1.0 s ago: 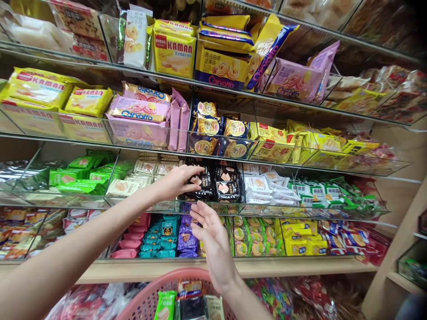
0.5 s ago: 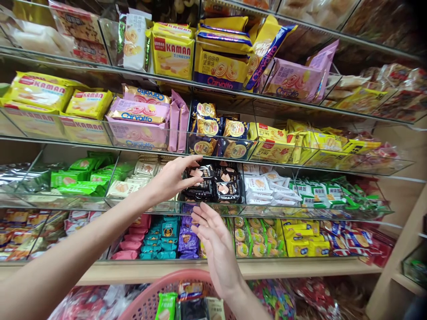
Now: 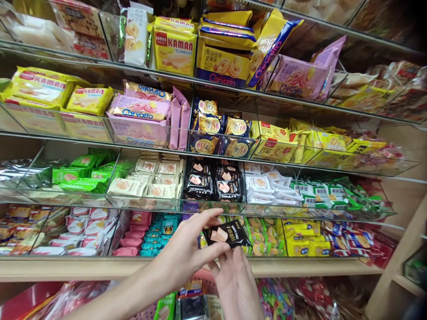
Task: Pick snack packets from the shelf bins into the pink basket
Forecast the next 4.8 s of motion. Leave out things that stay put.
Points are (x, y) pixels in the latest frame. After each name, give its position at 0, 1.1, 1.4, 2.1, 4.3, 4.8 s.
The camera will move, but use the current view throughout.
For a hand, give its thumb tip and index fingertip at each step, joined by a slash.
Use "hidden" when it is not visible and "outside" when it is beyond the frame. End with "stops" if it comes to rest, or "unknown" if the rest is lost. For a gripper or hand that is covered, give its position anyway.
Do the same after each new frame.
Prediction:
black cake snack packet: (227, 235) (220, 269) (219, 272) (217, 271) hidden hidden
black cake snack packet: (199, 168) (199, 168) (198, 167) (195, 167) (200, 180) (200, 180)
left hand: (227, 244)/(223, 211) (199, 173)/(201, 160) (199, 172)/(201, 161) (192, 175)/(190, 161) (193, 196)/(192, 190) (200, 181)/(202, 174)
right hand: (239, 245)/(228, 228) (234, 264)/(218, 260) (230, 265)/(215, 266) (231, 266)/(215, 264) unknown

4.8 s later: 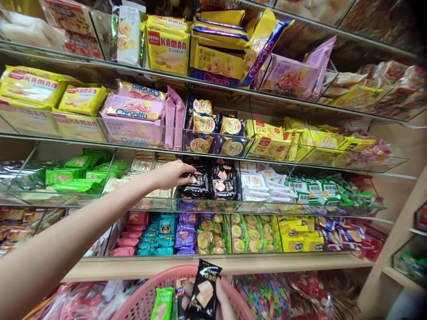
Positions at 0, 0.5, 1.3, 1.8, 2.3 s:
black cake snack packet: hidden hidden (201, 264) (202, 279) (202, 287)
black cake snack packet: (195, 180) (194, 179) (194, 169) (188, 262) (191, 271)
left hand: (195, 180)/(197, 174) (194, 180)/(196, 174) (195, 168)/(196, 163) (188, 257)/(187, 246) (194, 292)/(194, 254)

